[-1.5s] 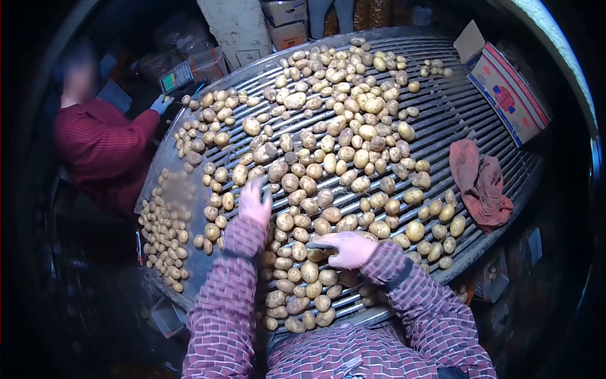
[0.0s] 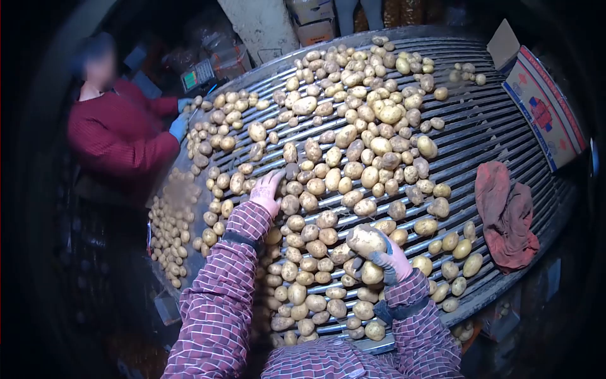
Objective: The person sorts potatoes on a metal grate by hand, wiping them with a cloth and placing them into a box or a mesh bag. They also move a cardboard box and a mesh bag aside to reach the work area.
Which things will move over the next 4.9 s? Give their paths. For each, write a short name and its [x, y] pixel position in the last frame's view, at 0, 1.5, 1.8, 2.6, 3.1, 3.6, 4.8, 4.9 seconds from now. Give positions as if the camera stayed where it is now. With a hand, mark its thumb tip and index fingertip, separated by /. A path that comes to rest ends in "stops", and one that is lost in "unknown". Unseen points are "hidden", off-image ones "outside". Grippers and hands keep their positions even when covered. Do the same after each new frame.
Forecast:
handful of large potatoes: [367, 248] [375, 242] [377, 243] [439, 368] [456, 355] [456, 355] hidden hidden
pair of large potatoes: hidden [300, 94] [296, 163] [382, 334] [397, 360] [411, 368] [459, 341] [460, 341]
left hand: [282, 198]/[282, 171] [304, 101]/[296, 88] [284, 150]/[309, 148] [387, 325]/[395, 328] [401, 360]/[409, 351] [407, 371]/[415, 359] [387, 343]/[406, 334] [388, 342]/[406, 334]
right hand: [371, 253]/[358, 227] [383, 216]/[353, 209] [398, 230]/[371, 216] [452, 367]/[452, 358] [463, 352]/[467, 355] [424, 370]/[428, 358] [457, 343]/[467, 335] [458, 342]/[467, 335]

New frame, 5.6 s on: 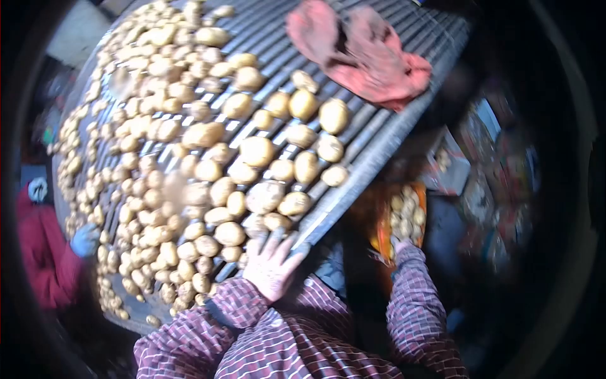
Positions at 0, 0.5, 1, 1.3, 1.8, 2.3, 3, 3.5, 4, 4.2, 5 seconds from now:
handful of three yellow potatoes: hidden [293, 178] [231, 141] [230, 91] [255, 94] [261, 92] [250, 75] [248, 92] [240, 82] [252, 81] [433, 199]
left hand: [289, 273]/[305, 248] [291, 286]/[294, 253] [166, 224]/[157, 202] [135, 130]/[132, 114] [199, 39]/[194, 18] [241, 40]/[241, 23] [155, 95]/[143, 76] [168, 88]/[157, 69] [206, 89]/[202, 70] [163, 73]/[152, 58] [170, 109]/[155, 92]
right hand: [390, 237]/[401, 229] [306, 170]/[313, 154] [221, 143]/[231, 128] [241, 57]/[223, 78] [252, 79]/[244, 80] [255, 66]/[246, 63] [245, 66]/[241, 60] [240, 95]/[232, 81] [245, 63]/[236, 66] [277, 46]/[243, 63] [456, 192]/[438, 184]

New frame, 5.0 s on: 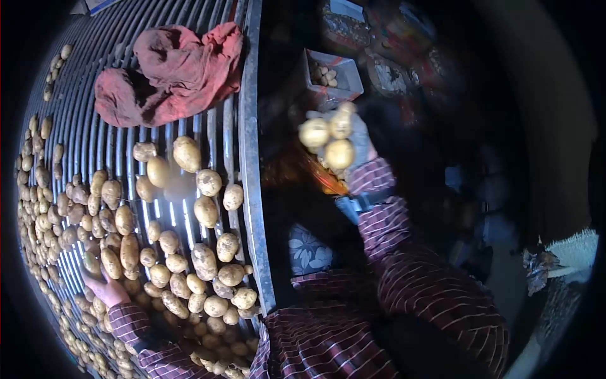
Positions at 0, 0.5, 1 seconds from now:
handful of three yellow potatoes: [330, 136] [345, 141] [314, 130]
right hand: [346, 114]/[324, 120] [338, 150]/[350, 142] [309, 136]/[318, 130]

